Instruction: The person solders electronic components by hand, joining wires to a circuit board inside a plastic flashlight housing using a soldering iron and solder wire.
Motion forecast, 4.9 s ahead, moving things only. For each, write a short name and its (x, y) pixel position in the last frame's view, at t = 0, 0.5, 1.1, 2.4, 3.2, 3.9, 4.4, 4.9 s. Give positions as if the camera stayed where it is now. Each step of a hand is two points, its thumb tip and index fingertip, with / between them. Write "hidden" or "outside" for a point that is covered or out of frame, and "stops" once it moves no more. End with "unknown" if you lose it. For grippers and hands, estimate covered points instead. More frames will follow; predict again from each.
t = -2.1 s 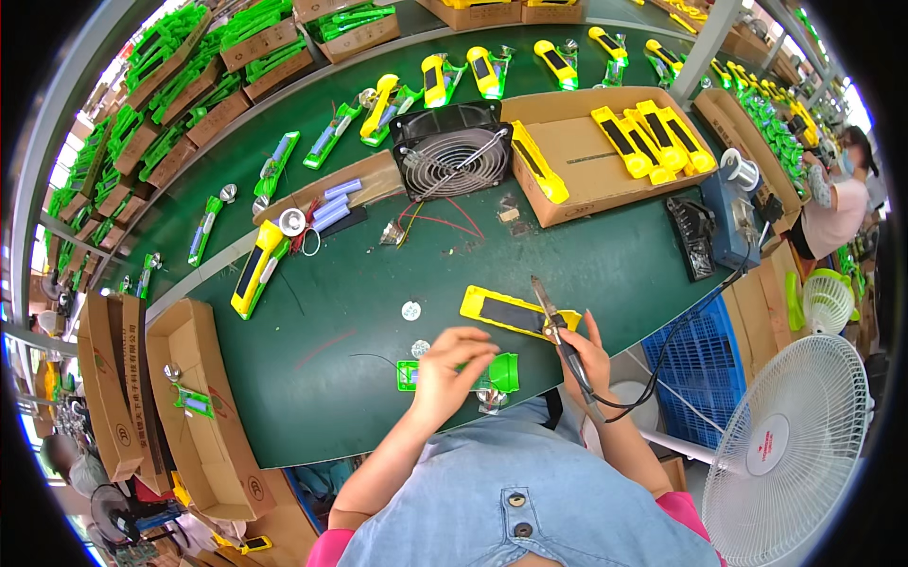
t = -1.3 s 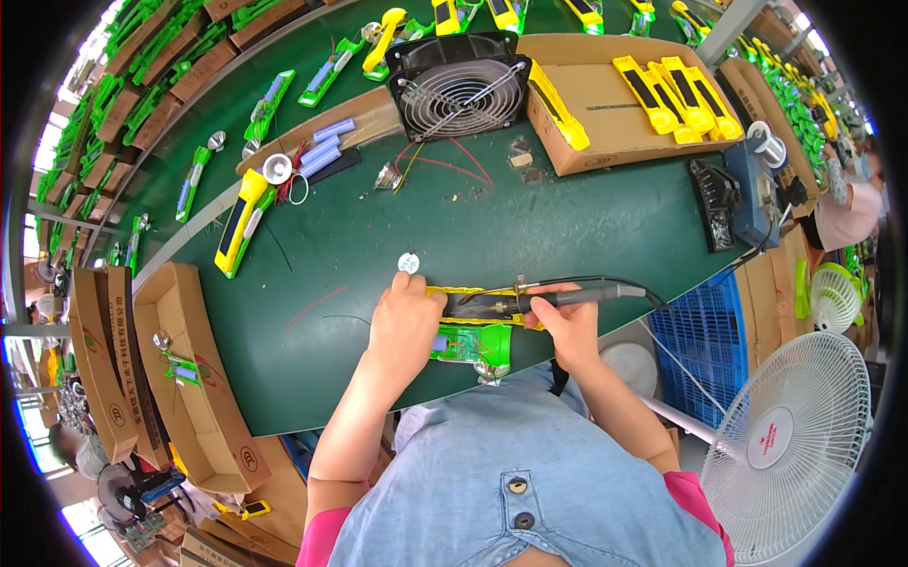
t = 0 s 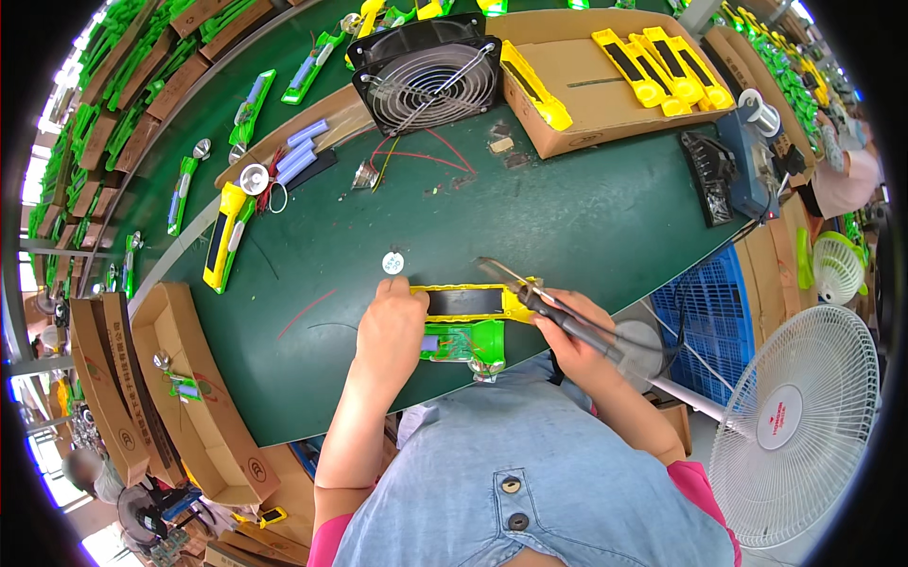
soldering iron: (553, 313) (555, 312) (554, 310) (565, 285) (515, 317) (506, 323) (539, 314) (572, 363)
yellow flashlight shell with solar panel: (470, 302) (471, 303) (470, 301) (449, 298) (448, 299) (451, 282) stops
green flashlight housing with battery and circuit board: (450, 342) (450, 342) (439, 340) (436, 342) (435, 343) (440, 329) (448, 322) (449, 321)
left hand: (413, 311)/(417, 311) (413, 312)/(416, 310) (472, 347)/(475, 341) (458, 302)/(460, 303) (461, 303)/(460, 301) (439, 358)/(446, 338) (459, 349)/(469, 336) (459, 353)/(470, 333)
right hand: (542, 315)/(550, 290) (533, 334)/(543, 286) (532, 324)/(541, 282) (548, 291)/(546, 281) (497, 334)/(503, 292) (481, 353)/(496, 299) (520, 320)/(521, 289) (544, 364)/(557, 349)

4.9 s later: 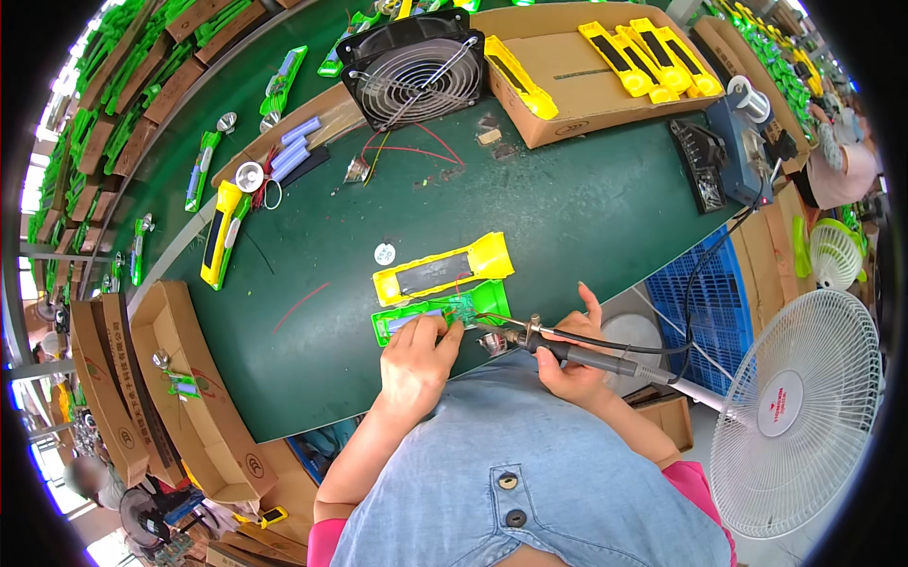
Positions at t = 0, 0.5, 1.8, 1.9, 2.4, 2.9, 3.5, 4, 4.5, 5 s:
soldering iron: (563, 350) (561, 349) (583, 323) (584, 319) (612, 293) (640, 249) (678, 233) (550, 85) (566, 68) (554, 246)
yellow flashlight shell with solar panel: (441, 269) (441, 269) (441, 269) (441, 269) (436, 268) (351, 198) (276, 50) (273, 53) (266, 60) (266, 60)
green flashlight housing with battery and circuit board: (441, 312) (440, 313) (442, 308) (442, 306) (442, 314) (396, 219) hidden hidden (281, 64) (281, 64)
green flashlight housing with battery and circuit board: (284, 81) (284, 81) (284, 81) (284, 81) (284, 81) (284, 81) (284, 81) (280, 14) (395, 336) (407, 332)
yellow flashlight shell with solar panel: (518, 78) (518, 78) (518, 78) (518, 78) (518, 78) (518, 78) (518, 78) (505, 68) (513, 64) (507, 228)
yellow flashlight shell with solar panel: hidden hidden hidden hidden hidden hidden hidden hidden (523, 56) (501, 194)
left hand: (451, 343)/(461, 322) (451, 344)/(458, 322) (453, 330)/(455, 322) (456, 326)/(456, 318) (380, 280)/(385, 261) (346, 265)/(306, 245) (307, 80)/(302, 58) (291, 61)/(297, 32) (416, 347)/(424, 320) (441, 324)/(446, 312)
right hand: (536, 351)/(547, 336) (535, 350)/(544, 335) (568, 324)/(573, 307) (565, 323)/(570, 304) (599, 294)/(610, 273) (625, 243)/(630, 232) (668, 225)/(679, 213) (532, 112)/(556, 56) (527, 86)/(544, 37) (554, 256)/(554, 217)

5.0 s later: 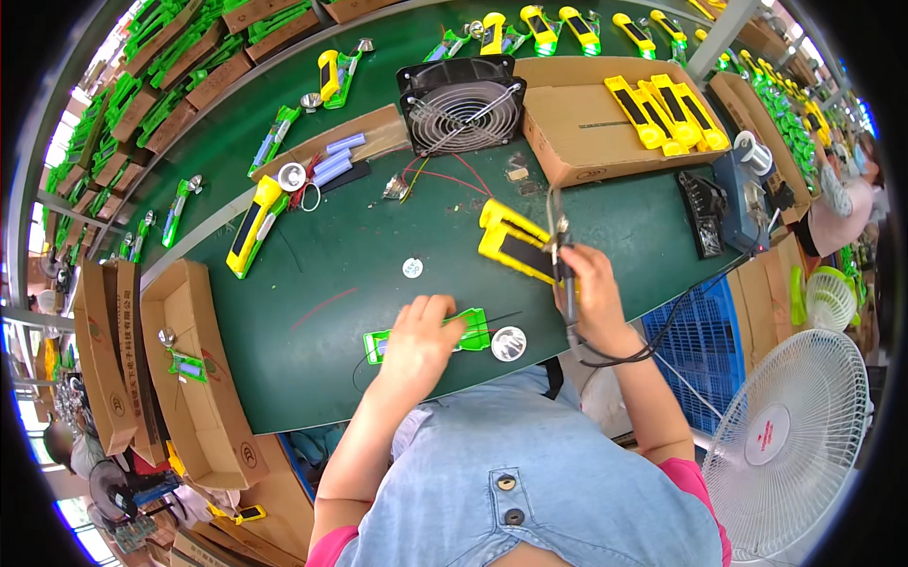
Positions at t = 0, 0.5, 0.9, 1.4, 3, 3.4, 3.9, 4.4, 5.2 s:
soldering iron: (565, 276) (562, 300) (540, 313) (558, 303) (546, 306) (569, 323) (567, 325) (565, 325) (579, 303)
green flashlight housing with battery and circuit board: (427, 337) (432, 338) (432, 338) (432, 338) (432, 338) (432, 338) (432, 338) (424, 342) (447, 341)
yellow flashlight shell with solar panel: (525, 255) (541, 266) (509, 286) (490, 302) (486, 303) (497, 305) (494, 306) (492, 303) (462, 304)
yellow flashlight shell with solar panel: (522, 225) (543, 231) stops
left hand: (456, 337)/(462, 326) (465, 327)/(467, 318) (419, 301)/(417, 294) (444, 291)/(445, 290) (437, 294)/(442, 289) (436, 292)/(437, 292) (437, 291)/(437, 290) (450, 334)/(460, 321) (473, 310)/(475, 309)
right hand: (563, 286)/(567, 250) (558, 305)/(559, 288) (534, 317)/(531, 293) (543, 304)/(547, 294) (526, 308)/(528, 295) (552, 336)/(568, 307) (544, 342)/(561, 302) (544, 343)/(560, 304) (552, 311)/(558, 291)

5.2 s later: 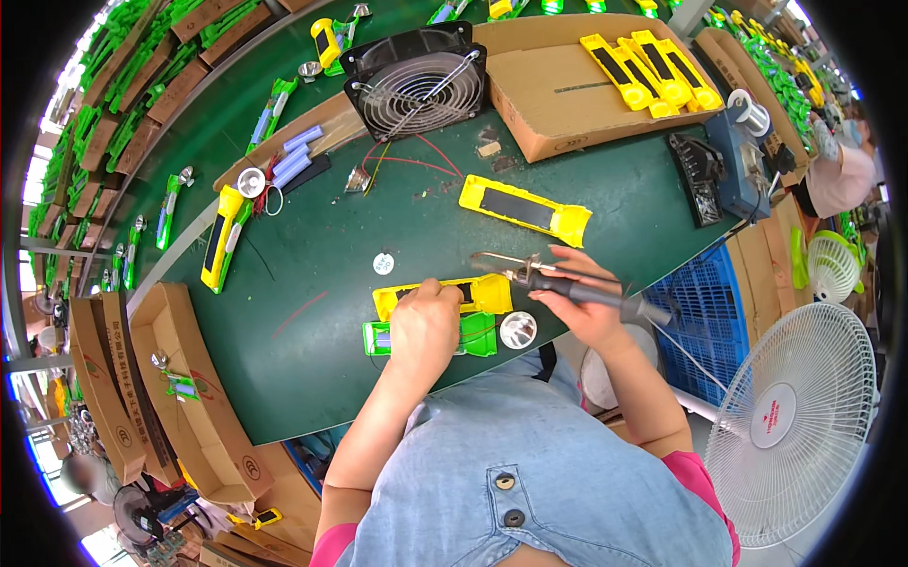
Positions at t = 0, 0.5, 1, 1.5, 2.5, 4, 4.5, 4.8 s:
soldering iron: (567, 288) (558, 273) (567, 279) (503, 324) (554, 341) (576, 325) (574, 326) (559, 329)
green flashlight housing with battery and circuit board: (430, 336) (430, 336) (430, 336) (431, 335) (437, 315) stops
yellow flashlight shell with solar panel: (443, 296) (443, 296) (443, 296) (442, 294) (442, 274) stops
left hand: (454, 301)/(457, 299) (456, 299)/(456, 299) (456, 299)/(456, 298) (458, 301)/(457, 296) (455, 328)/(452, 320) (446, 325)/(443, 322) (399, 324)/(399, 307) (400, 367)/(405, 345)
right hand: (538, 299)/(543, 276) (539, 286)/(539, 270) (547, 287)/(549, 275) (489, 358)/(496, 300) (530, 345)/(536, 324) (556, 324)/(561, 307) (553, 327)/(562, 310) (543, 329)/(550, 311)

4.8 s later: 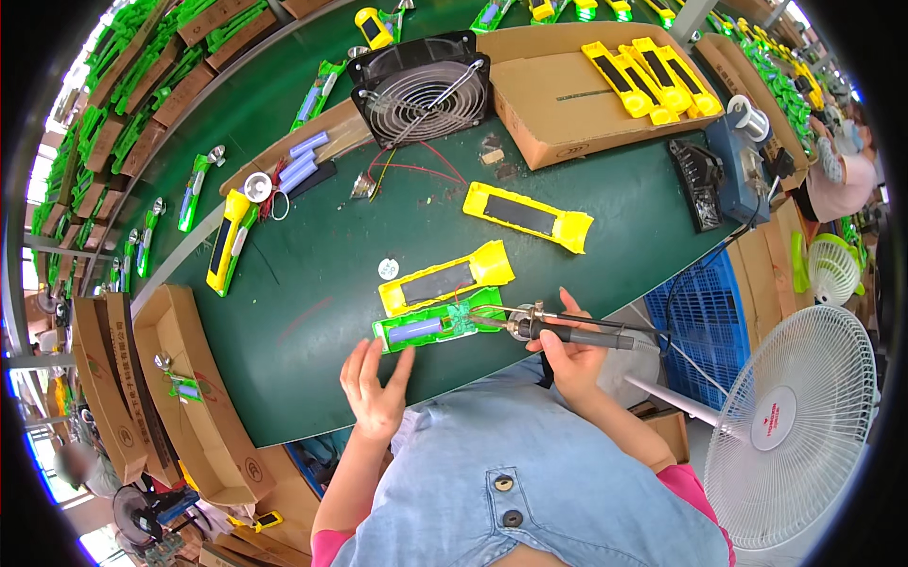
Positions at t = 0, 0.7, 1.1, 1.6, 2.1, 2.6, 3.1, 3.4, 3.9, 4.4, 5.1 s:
soldering iron: (560, 333) (568, 336) (561, 335) (596, 311) (580, 254) (570, 267) (578, 272) (580, 273) (570, 264) (570, 277) (536, 322)
green flashlight housing with battery and circuit board: (438, 322) (439, 320) (439, 319) (440, 318) (438, 328) (389, 256) (303, 83) (326, 79) stops
yellow flashlight shell with solar panel: (445, 279) (445, 279) (445, 279) (445, 279) (435, 281) (362, 238) (290, 78) (309, 74) stops
yellow flashlight shell with solar panel: (526, 217) (526, 217) (526, 217) (526, 217) (522, 219) (516, 231) (515, 233) (517, 233) (513, 230) (517, 227) (463, 308)
green flashlight housing with battery and circuit board: (193, 193) (193, 193) (193, 193) (193, 193) (193, 193) (193, 193) (193, 193) (189, 158) (224, 181) (421, 347) (426, 347)
left hand: (403, 370)/(409, 349) (447, 349)/(458, 334) (447, 350)/(456, 335) (449, 346)/(458, 332) (386, 305)/(392, 282) (368, 292)/(333, 277) (322, 109)/(290, 103) (224, 175)/(205, 162) (252, 236)/(233, 191) (462, 346)/(462, 310) (407, 306)/(406, 300)
right hand: (544, 334)/(551, 316) (547, 337)/(554, 321) (540, 336)/(548, 320) (577, 313)/(583, 294) (562, 261)/(572, 222) (560, 270)/(563, 237) (570, 274)/(564, 244) (572, 270)/(569, 240) (565, 264)/(563, 234) (562, 279)/(565, 249) (522, 327)/(521, 304)

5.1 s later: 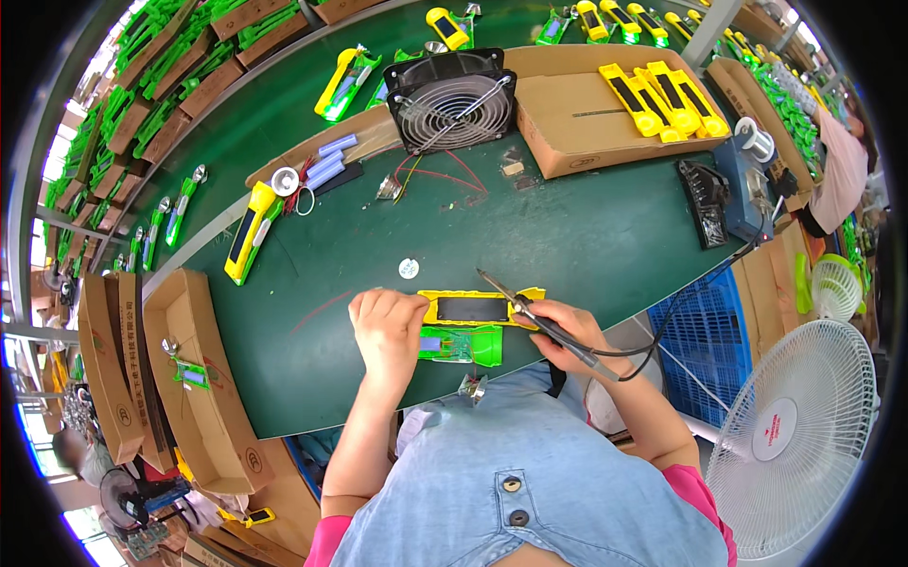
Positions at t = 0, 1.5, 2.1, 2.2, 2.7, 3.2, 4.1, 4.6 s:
soldering iron: (548, 326) (557, 326) (559, 316) (558, 316) (537, 320) (570, 300) (575, 330) (513, 337)
yellow flashlight shell with solar panel: (478, 309) (478, 309) (480, 309) (479, 310) (455, 310) stops
left hand: (423, 305)/(423, 298) (430, 309)/(429, 310) (431, 315)/(432, 310) (453, 324)/(455, 313) (472, 322)/(473, 318) (468, 317)/(468, 317) stops
right hand: (534, 332)/(534, 308) (540, 330)/(546, 309) (535, 335)/(542, 294) (536, 334)/(541, 294) (515, 338)/(520, 298) (554, 306)/(558, 292) (551, 338)/(559, 316) (491, 377)/(506, 319)

